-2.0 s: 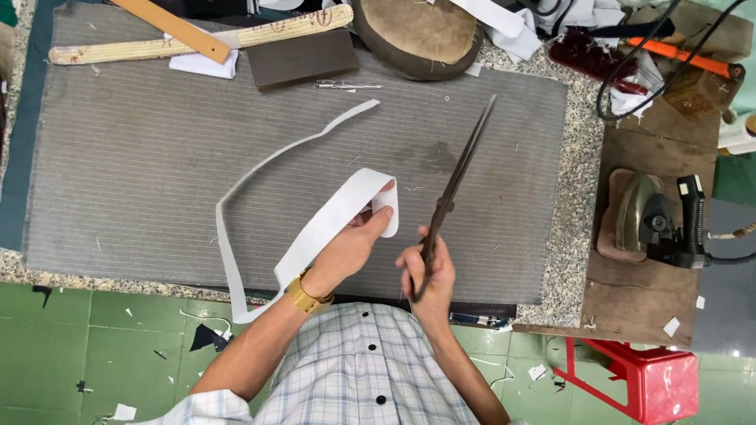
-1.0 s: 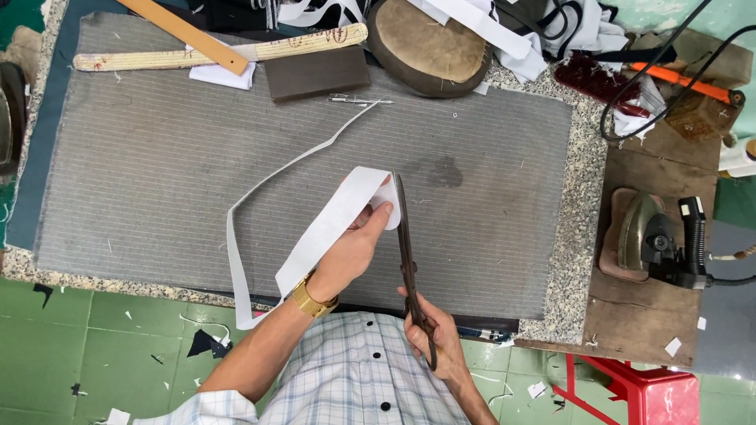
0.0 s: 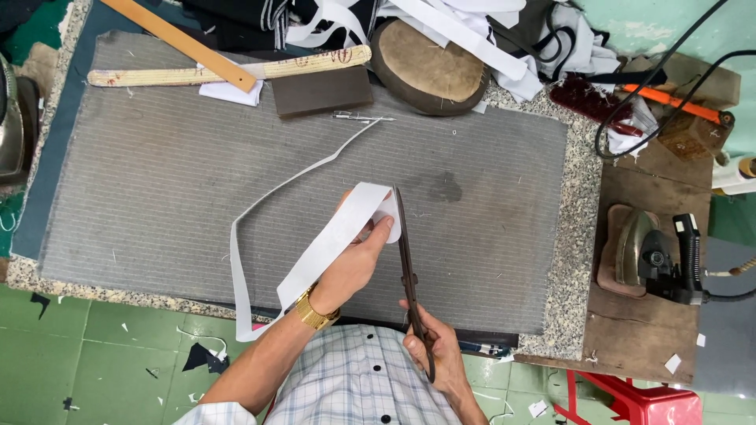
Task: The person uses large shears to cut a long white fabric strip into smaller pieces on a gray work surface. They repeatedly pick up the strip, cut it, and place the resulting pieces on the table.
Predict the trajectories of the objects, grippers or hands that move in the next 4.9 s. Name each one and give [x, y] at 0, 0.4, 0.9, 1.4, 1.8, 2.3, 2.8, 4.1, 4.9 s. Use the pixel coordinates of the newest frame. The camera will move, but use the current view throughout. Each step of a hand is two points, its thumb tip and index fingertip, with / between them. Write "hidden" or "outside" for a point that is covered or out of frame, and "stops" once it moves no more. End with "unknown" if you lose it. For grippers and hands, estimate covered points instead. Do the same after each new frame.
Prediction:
large dark metal shears: [410, 281] [409, 281] [411, 281] [412, 275] [463, 216] [492, 196] stops
long white fabric strip: [313, 254] [312, 254] [311, 257] [311, 256] [281, 231] [315, 190] [287, 164] [311, 202] [307, 229]
left hand: [389, 220]/[382, 195] [389, 219]/[382, 196] [390, 219]/[383, 195] [387, 218]/[385, 197] [420, 262]/[420, 247] [374, 212]/[370, 202] [340, 149]/[346, 145] [369, 259]/[386, 248] [333, 232]/[349, 222]
right hand: [406, 337]/[400, 301] [407, 335]/[400, 300] [404, 335]/[402, 301] [405, 325]/[404, 294] [444, 249]/[459, 241] [489, 236]/[503, 213] [446, 253]/[448, 239] [414, 281]/[411, 269] [425, 290]/[436, 271]

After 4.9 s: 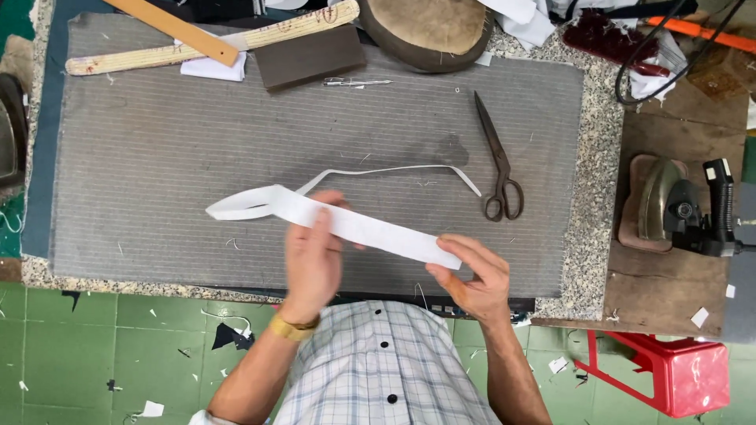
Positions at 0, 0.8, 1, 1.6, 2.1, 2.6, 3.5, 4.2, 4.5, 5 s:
long white fabric strip: [295, 208] [307, 200] [295, 217] [286, 222] [286, 222] [300, 213] [330, 175] [327, 187] [325, 191] [320, 203]
left hand: [324, 209]/[341, 197] [418, 268]/[417, 232] [420, 261]/[417, 241] [419, 249]/[412, 233] [419, 243]/[413, 232] [427, 245]/[422, 222] [415, 225]/[417, 225] [408, 228]/[413, 229] [434, 248]/[429, 242] [425, 242]/[428, 229]
right hand: [427, 263]/[439, 242] [432, 269]/[434, 257] [431, 264]/[431, 259] [440, 257]/[433, 236] [436, 248]/[430, 237] [437, 242]/[428, 235] [475, 224]/[469, 228] [466, 232]/[461, 238] [461, 240]/[456, 241] [444, 242]/[438, 234]

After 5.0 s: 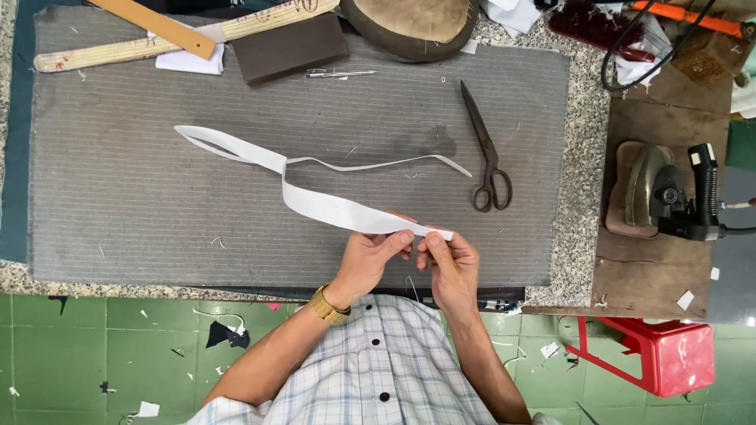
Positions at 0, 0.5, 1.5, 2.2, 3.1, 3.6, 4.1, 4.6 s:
large dark metal shears: [489, 152] [489, 152] [489, 152] [489, 159] [406, 246] stops
long white fabric strip: [305, 199] [301, 196] [295, 177] [283, 172] [266, 172] stops
left hand: [412, 235]/[415, 223] [407, 225]/[410, 222] [398, 215]/[399, 219] [383, 203]/[381, 200] [359, 181]/[359, 185] stops
right hand: [432, 235]/[426, 227] [427, 235]/[424, 226] [452, 205]/[451, 186] [482, 203]/[494, 179] [410, 296]/[405, 262] [405, 294]/[406, 257] stops

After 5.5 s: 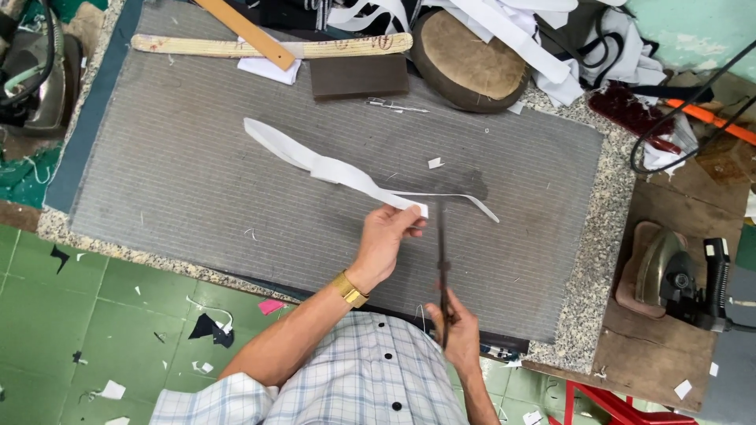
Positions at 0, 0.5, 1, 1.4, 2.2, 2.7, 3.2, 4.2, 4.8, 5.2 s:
large dark metal shears: [443, 269] [537, 230] [541, 209] [550, 210] stops
long white fabric strip: [334, 171] [366, 163] [366, 169] [358, 176] [115, 105] [337, 261] [304, 267] [355, 192] [350, 197] [346, 199]
left hand: [418, 211]/[421, 211] [343, 197]/[342, 207] [286, 129]/[254, 134] [259, 153]/[253, 160] [141, 42]/[198, 60] [440, 276]/[449, 264] [426, 264]/[428, 244] [427, 242]/[429, 242] [430, 241]/[429, 248] [439, 241]/[436, 245]
right hand: [427, 307]/[437, 281] [514, 258]/[531, 250] [534, 216]/[541, 205] [429, 173]/[431, 157] [507, 304]/[513, 292] [510, 236]/[523, 223] [445, 257]/[444, 248] [459, 251]/[453, 248] stops

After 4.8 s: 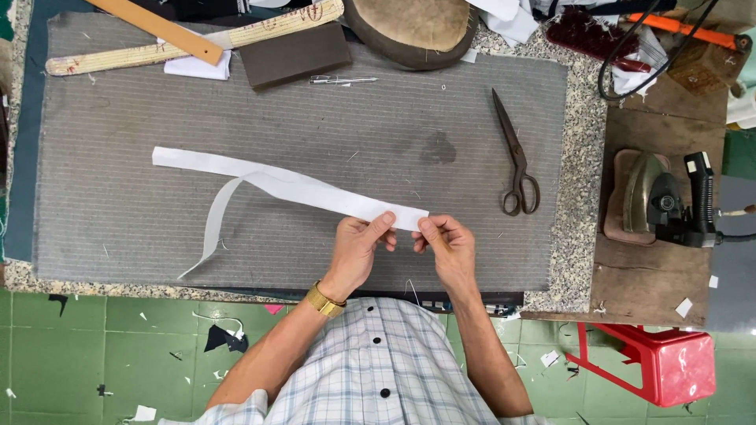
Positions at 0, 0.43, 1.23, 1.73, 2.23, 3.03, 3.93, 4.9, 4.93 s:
large dark metal shears: [517, 156] [517, 156] [517, 156] [517, 156] [517, 156] [517, 159] [411, 241] [403, 243] [403, 243]
long white fabric strip: [301, 189] [297, 192] [291, 188] [291, 178] [296, 189] [270, 207] [278, 198] [267, 208] [267, 208]
left hand: [393, 217]/[394, 224] [400, 216]/[399, 221] [351, 188]/[356, 195] [372, 200]/[371, 198] [404, 219]/[404, 218] [375, 198]/[381, 198] [378, 175]/[388, 173] [364, 179]/[374, 174] [364, 179]/[374, 174]
right hand: [424, 219]/[419, 223] [422, 220]/[417, 219] [426, 220]/[426, 218] [425, 222]/[422, 220] [428, 222]/[424, 217] [514, 207]/[522, 187] [408, 304]/[400, 262] [401, 302]/[398, 258] [400, 301]/[397, 258]

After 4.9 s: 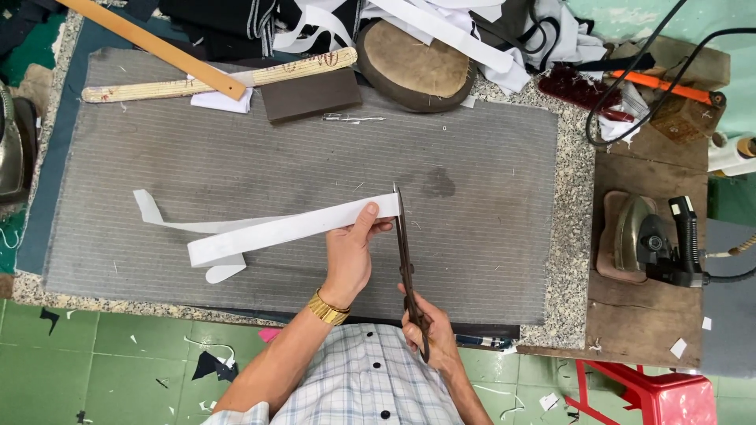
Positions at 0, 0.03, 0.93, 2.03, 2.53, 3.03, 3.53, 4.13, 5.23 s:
large dark metal shears: [406, 269] [406, 269] [405, 268] [513, 174] [508, 179] stops
long white fabric strip: [283, 229] [283, 229] [282, 229] [297, 219] [291, 212] [281, 206] [282, 217] [281, 215] [283, 210]
thin white fabric sliver: hidden hidden hidden [405, 181] [418, 207] [479, 256] stops
left hand: [374, 207]/[383, 203] [374, 207]/[383, 202] [374, 207]/[382, 202] [368, 281]/[362, 276] [334, 247]/[335, 263] [235, 228]/[231, 219] [207, 188]/[215, 171] [207, 174]/[192, 183] [178, 146]/[175, 142]
right hand: [403, 326]/[400, 284] [402, 325]/[400, 284] [395, 316]/[400, 283] [480, 195]/[486, 174] [410, 204]/[411, 203] [398, 285]/[410, 267] [377, 283]/[380, 266] [377, 285]/[377, 270] [388, 286]/[389, 273]

